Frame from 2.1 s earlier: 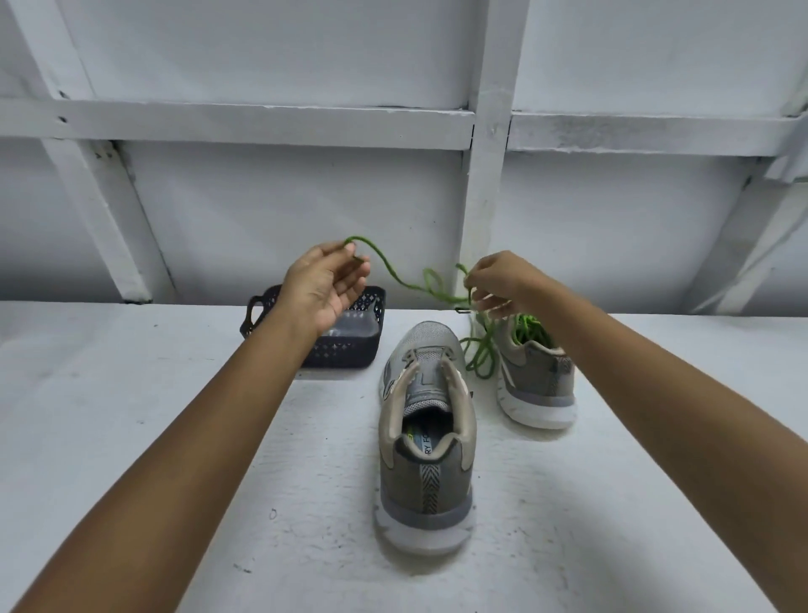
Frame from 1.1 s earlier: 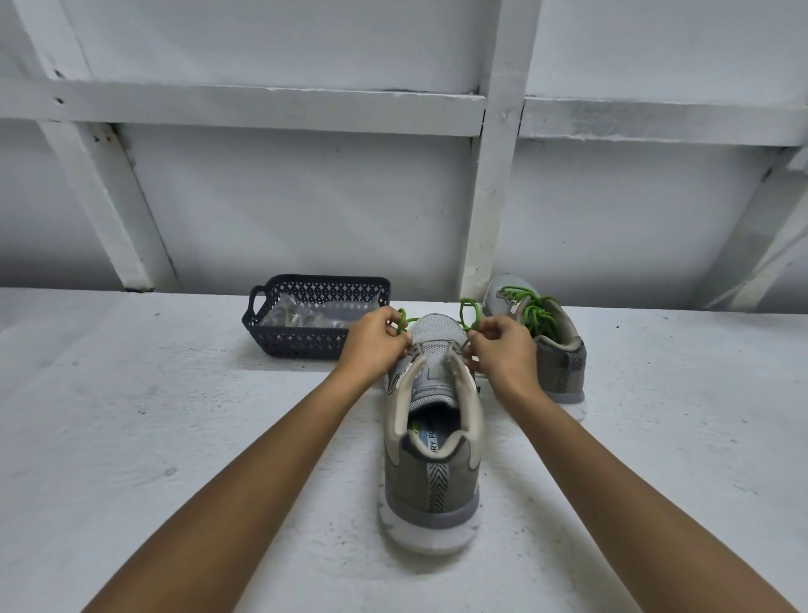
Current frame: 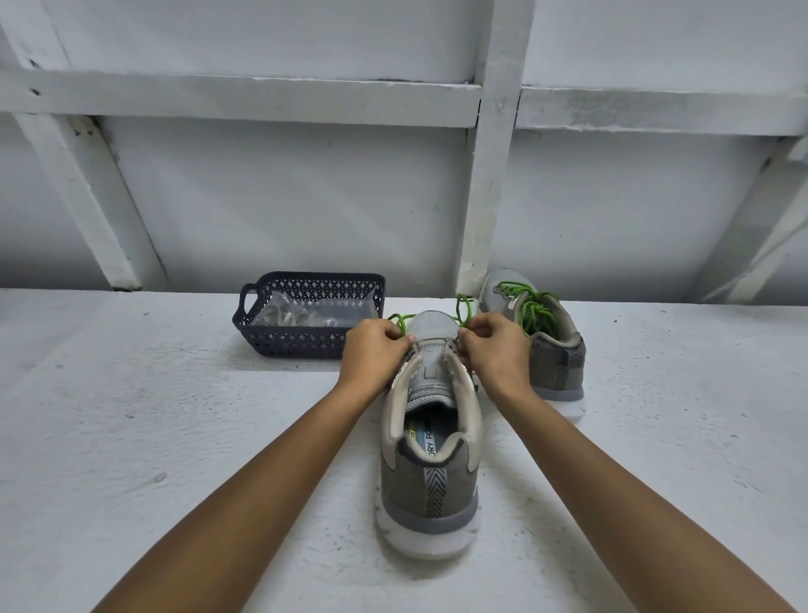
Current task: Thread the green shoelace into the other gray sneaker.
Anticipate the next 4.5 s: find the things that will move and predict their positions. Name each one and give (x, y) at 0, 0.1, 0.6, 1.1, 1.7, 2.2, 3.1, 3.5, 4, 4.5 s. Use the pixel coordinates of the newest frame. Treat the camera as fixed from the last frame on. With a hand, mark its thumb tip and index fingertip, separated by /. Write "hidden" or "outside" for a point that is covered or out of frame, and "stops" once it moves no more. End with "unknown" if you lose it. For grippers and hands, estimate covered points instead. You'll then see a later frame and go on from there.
green shoelace: (462, 310) (463, 312) (438, 315) (439, 320) (402, 324) (407, 322) (419, 323) (444, 315) (437, 320) (437, 327)
left hand: (411, 331)/(403, 341) (415, 331)/(409, 347) (424, 339)/(414, 353) (404, 333)/(395, 354) (402, 339)/(392, 359) (400, 343)/(389, 363) (429, 359)/(411, 348) (430, 347)/(404, 341) (423, 286)/(425, 281) (432, 288)/(436, 298)
right hand: (465, 328)/(465, 325) (463, 331)/(465, 331) (422, 339)/(462, 356) (454, 340)/(447, 326) (441, 329)/(438, 325) (423, 344)/(425, 346) (433, 286)/(435, 293) (434, 252)/(433, 256) (429, 266)/(422, 271) (423, 281)/(416, 273)

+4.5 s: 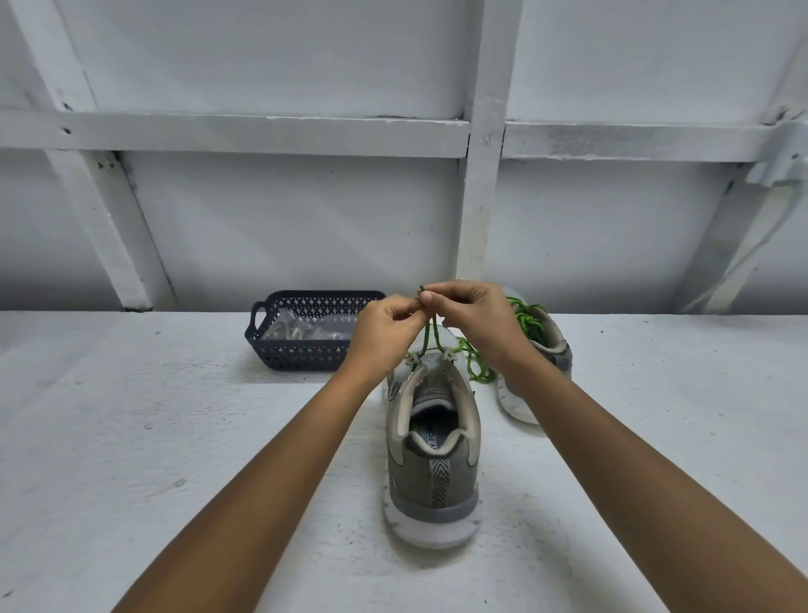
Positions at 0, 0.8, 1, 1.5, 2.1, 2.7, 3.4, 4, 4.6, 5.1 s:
green shoelace: (437, 336) (436, 318) (434, 318) (430, 333) (417, 333) (439, 300) (414, 328) (411, 329) (428, 332) (419, 323)
left hand: (431, 301)/(435, 310) (451, 358)/(419, 331) (449, 357)/(422, 327) (442, 329)/(447, 329) (424, 337)/(435, 357) (425, 339)/(438, 358) (418, 330)/(433, 344) (418, 332)/(434, 337) (444, 350)/(419, 346) (434, 337)/(440, 340)
right hand: (423, 294)/(417, 288) (433, 257)/(428, 261) (430, 260)/(425, 265) (401, 303)/(397, 308) (458, 337)/(456, 353) (461, 231)/(451, 218) (439, 350)/(426, 350) (415, 347)/(410, 341) (427, 326)/(429, 334) (403, 304)/(398, 310)

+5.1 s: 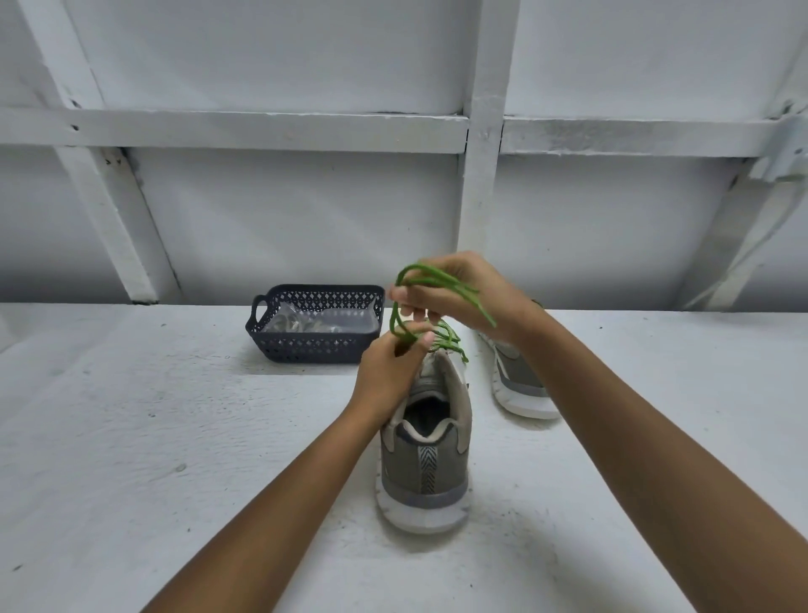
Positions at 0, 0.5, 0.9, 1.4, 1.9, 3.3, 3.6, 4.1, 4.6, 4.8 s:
green shoelace: (412, 316) (411, 379) (427, 347) (446, 368) (449, 413) (422, 446) (420, 448) (415, 445) stops
left hand: (428, 330)/(434, 333) (409, 326)/(422, 328) (431, 346)/(416, 337) (420, 334)/(428, 351) (416, 335)/(427, 343) (420, 343)/(432, 355) (422, 344)/(434, 353) (415, 337)/(424, 336) (425, 345)/(416, 331) (429, 344)/(418, 331)
right hand: (394, 297)/(390, 302) (409, 346)/(413, 356) (415, 286)/(413, 297) (418, 324)/(393, 307) (413, 342)/(422, 354) (453, 333)/(445, 342) (421, 263)/(410, 254) (422, 347)/(407, 333) (419, 337)/(416, 331) (427, 326)/(420, 321)

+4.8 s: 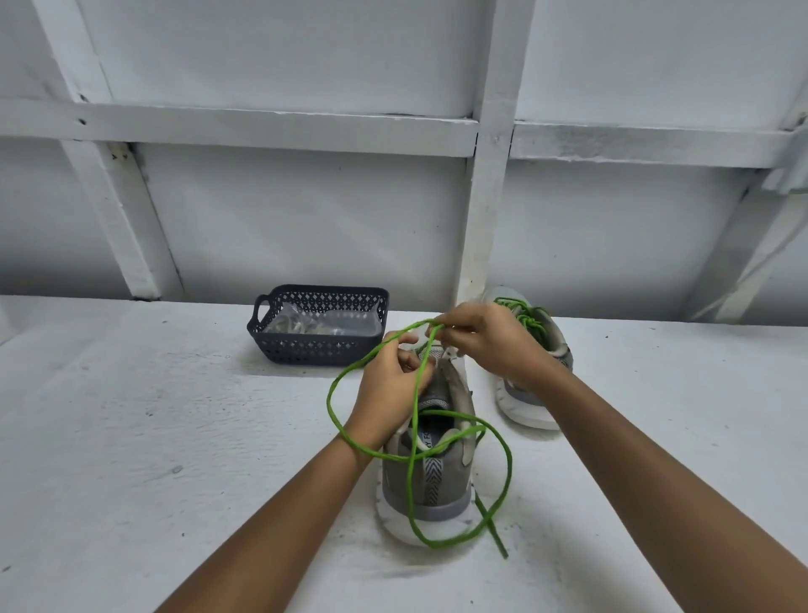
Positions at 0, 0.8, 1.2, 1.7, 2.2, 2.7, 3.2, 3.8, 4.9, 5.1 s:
green shoelace: (415, 449) (423, 448) (436, 437) (433, 433) (431, 414) (438, 401) (453, 402) (446, 410) (435, 395) (441, 398)
left hand: (434, 351)/(422, 336) (440, 350)/(425, 334) (445, 352)/(432, 338) (349, 281)/(393, 344) (321, 240)/(326, 239) (355, 221)/(397, 248) (457, 326)/(465, 327) (447, 300)/(435, 319) (410, 353)/(417, 357) (435, 359)/(442, 364)
right hand: (432, 332)/(425, 327) (437, 298)/(430, 313) (428, 290)/(419, 308) (444, 285)/(438, 290) (430, 362)/(381, 341) (417, 258)/(407, 285) (472, 215)/(457, 232) (473, 300)/(466, 320) (470, 338)/(469, 327) (476, 329)/(467, 325)

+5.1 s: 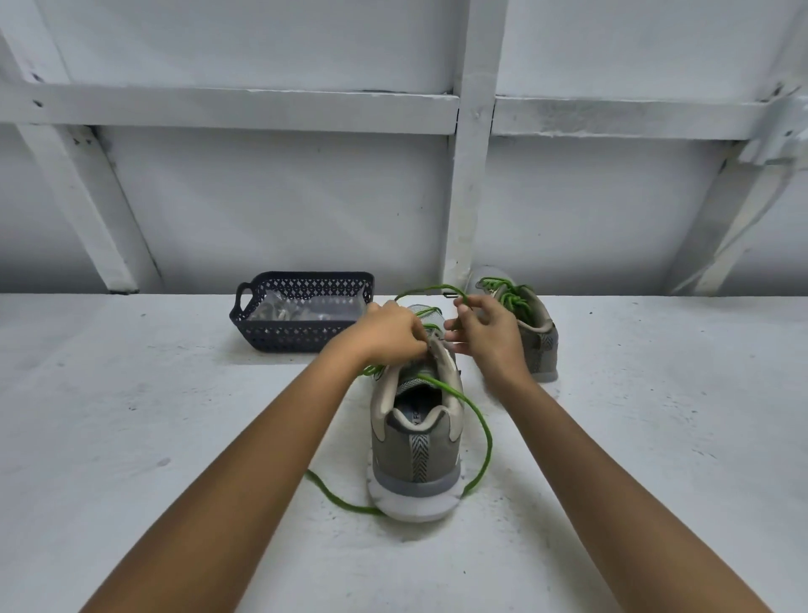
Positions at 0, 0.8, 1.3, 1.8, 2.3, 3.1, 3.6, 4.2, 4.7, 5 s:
green shoelace: (429, 378) (432, 382) (431, 384) (432, 384) (405, 343) (427, 378) (428, 379) (401, 346) (382, 353) (409, 380)
left hand: (422, 340)/(429, 344) (433, 342)/(439, 338) (434, 343)/(443, 340) (433, 342)/(437, 352) (345, 284)/(349, 289) (414, 335)/(419, 337) (411, 335)/(423, 337) (417, 325)/(399, 329) (392, 342)/(380, 355) (421, 343)/(409, 349)
right hand: (463, 308)/(453, 304) (446, 322)/(444, 316) (448, 325)/(444, 319) (439, 332)/(436, 334) (461, 319)/(459, 324) (454, 320)/(453, 326) (454, 319)/(453, 328) (455, 324)/(453, 330) (464, 321)/(459, 324) (462, 320)/(455, 321)

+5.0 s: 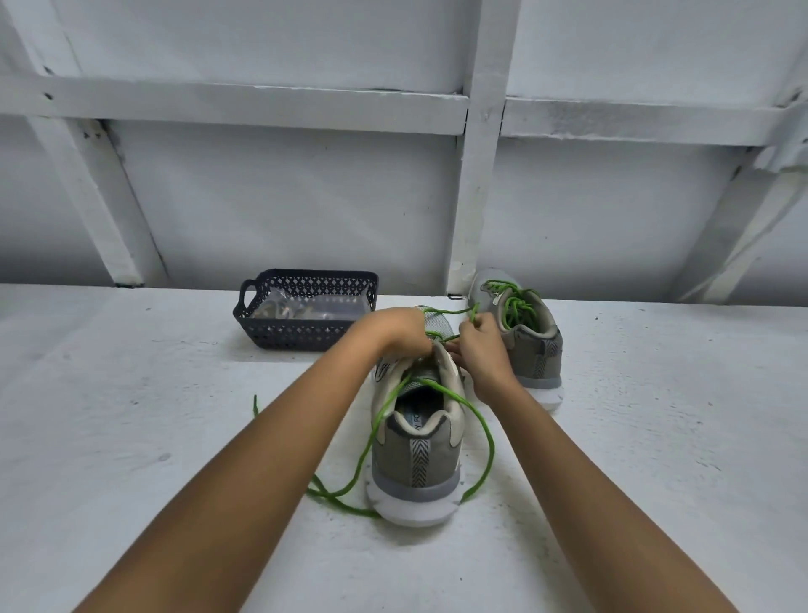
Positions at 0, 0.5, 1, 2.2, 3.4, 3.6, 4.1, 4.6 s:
green shoelace: (410, 382) (390, 370) (416, 398) (401, 396) (385, 410) (380, 412) (382, 417) (386, 414)
left hand: (424, 345)/(411, 352) (423, 341)/(419, 348) (424, 345)/(409, 355) (395, 317)/(397, 323) (376, 260)/(401, 287) (392, 300)/(417, 334) (372, 236)/(395, 243) (393, 317)/(407, 324)
right hand: (465, 323)/(459, 324) (455, 330)/(455, 333) (454, 327)/(454, 328) (456, 336)/(458, 333) (395, 275)/(390, 295) (443, 220)/(429, 234) (374, 350)/(366, 359) (444, 265)/(434, 273)

